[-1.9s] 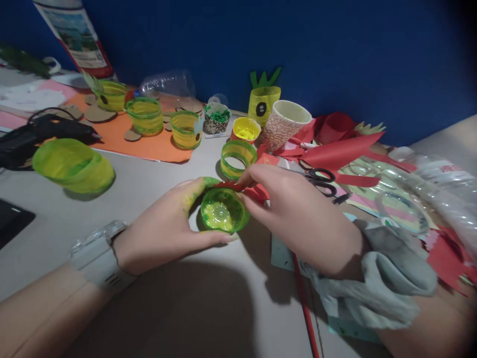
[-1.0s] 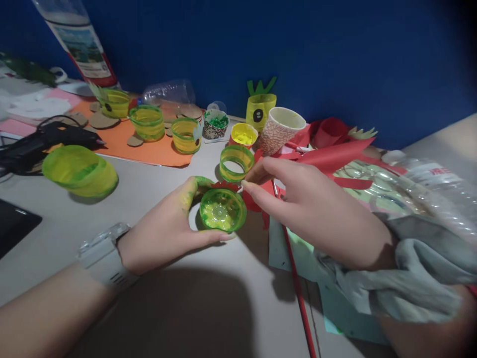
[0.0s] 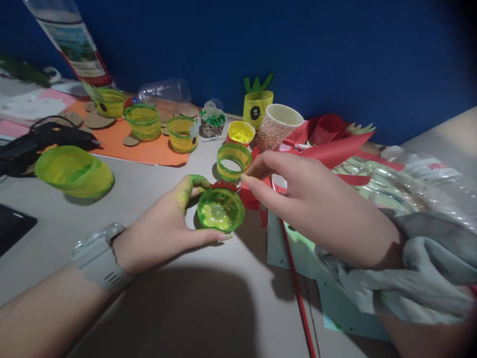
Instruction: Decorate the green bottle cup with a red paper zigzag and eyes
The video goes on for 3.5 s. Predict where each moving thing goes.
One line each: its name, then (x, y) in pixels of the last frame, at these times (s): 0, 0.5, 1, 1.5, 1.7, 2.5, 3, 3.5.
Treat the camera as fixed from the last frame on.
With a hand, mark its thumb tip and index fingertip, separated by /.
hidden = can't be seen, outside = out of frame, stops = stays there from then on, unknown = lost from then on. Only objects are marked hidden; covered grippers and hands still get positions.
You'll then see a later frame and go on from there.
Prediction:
green bottle-bottom cup with red zigzag: (220, 212) (220, 211) (220, 212) (220, 209) (220, 211) (216, 228) (215, 207) (214, 204)
left hand: (229, 235)/(217, 189) (229, 236)/(217, 186) (229, 235)/(216, 187) (226, 233)/(210, 185) (229, 237)/(221, 184) (221, 241)/(237, 200) (227, 230)/(189, 153) (224, 235)/(190, 155)
right hand: (250, 177)/(249, 184) (250, 178)/(250, 183) (252, 178)/(249, 184) (246, 177)/(247, 179) (243, 204)/(244, 173) (268, 261)/(233, 227) (282, 230)/(266, 150) (346, 232)/(309, 131)

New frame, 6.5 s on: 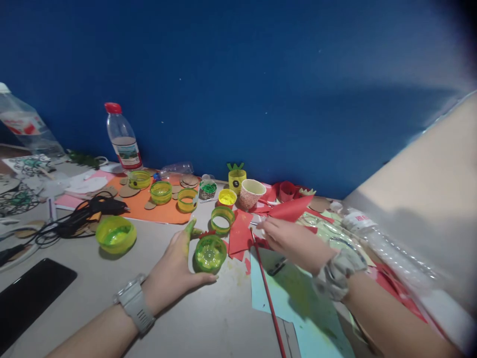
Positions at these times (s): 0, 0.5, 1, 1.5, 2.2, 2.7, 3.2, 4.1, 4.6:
long red paintbrush: (267, 288) (267, 288) (272, 304) (294, 207) (269, 171) (279, 167) stops
small red paper with drawn eyes: hidden hidden hidden hidden hidden hidden (297, 213) (258, 272) (258, 270)
left hand: (213, 271)/(197, 227) (212, 266)/(194, 224) (209, 256)/(193, 218) (199, 247)/(193, 222) (197, 246)/(192, 224) (188, 245)/(183, 225) unknown
right hand: (267, 233)/(262, 234) (277, 260)/(262, 259) (263, 269)/(268, 270) (300, 213)/(297, 218) (273, 169)/(264, 172) (261, 243)/(258, 235) (301, 221)/(301, 225) (312, 251)/(294, 240) unknown

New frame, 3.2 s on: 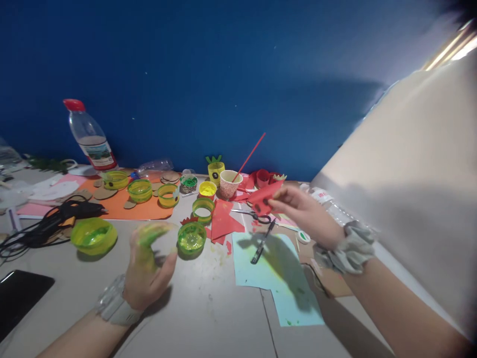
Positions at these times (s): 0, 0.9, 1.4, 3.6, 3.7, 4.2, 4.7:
small red paper with drawn eyes: (265, 195) (235, 250) (235, 248) (243, 246) stops
black-handled scissors: (255, 215) (255, 215) hidden hidden (257, 259) stops
right hand: (268, 201)/(269, 205) (282, 226)/(267, 220) unknown

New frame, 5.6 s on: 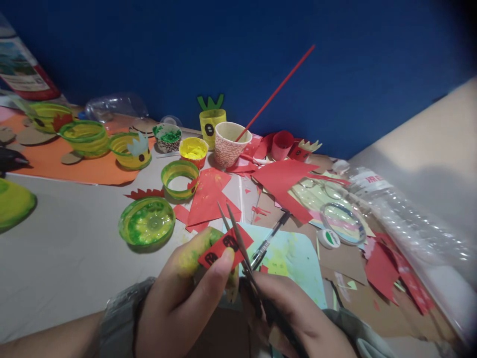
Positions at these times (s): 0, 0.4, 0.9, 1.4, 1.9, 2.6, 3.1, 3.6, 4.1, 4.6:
small red paper with drawn eyes: (226, 249) (226, 249) (225, 252) (223, 253) (219, 255) (220, 255) (220, 254) (212, 254) (209, 253) (207, 249)
left hand: (225, 250)/(241, 257) (223, 246)/(230, 289) (222, 245)/(227, 286) (219, 244)/(224, 289) (216, 242)/(221, 287) (217, 244)/(219, 288) (216, 242)/(220, 288) (215, 240)/(219, 286) (213, 241)/(216, 289) (217, 243)/(211, 283)
right hand: (252, 311)/(249, 332) (257, 313)/(248, 321) (255, 310)/(248, 328) (253, 320)/(248, 331) (249, 314)/(246, 331) (250, 315)/(246, 330) (252, 318)/(248, 331) (253, 324)/(255, 334) (254, 323)/(254, 335) (254, 323)/(251, 328)

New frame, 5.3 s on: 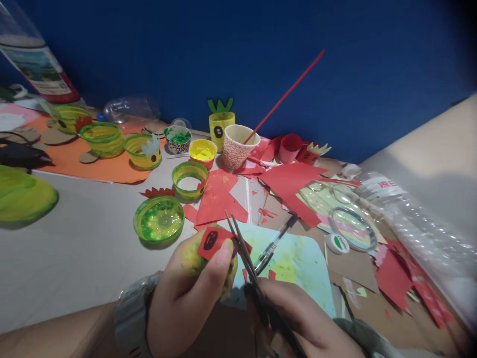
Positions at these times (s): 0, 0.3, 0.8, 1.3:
right hand: (261, 320)/(260, 331) (260, 300)/(259, 332) (262, 300)/(258, 329) (262, 304)/(256, 325)

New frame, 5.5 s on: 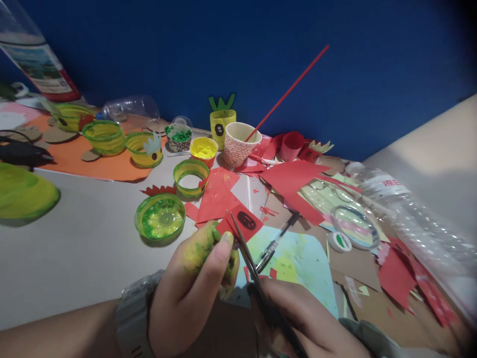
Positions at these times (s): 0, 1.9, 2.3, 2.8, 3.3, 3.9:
small red paper with drawn eyes: (240, 223) (243, 227) (243, 228) (243, 229) stops
left hand: (233, 234)/(228, 278) (230, 232)/(223, 277) (238, 241)/(232, 271) (226, 237)/(218, 270) (237, 242)/(223, 272) (235, 240)/(223, 272)
right hand: (266, 320)/(261, 331) (263, 313)/(261, 326) (261, 312)/(260, 323) (265, 315)/(264, 333) (257, 312)/(263, 331) (261, 313)/(264, 329)

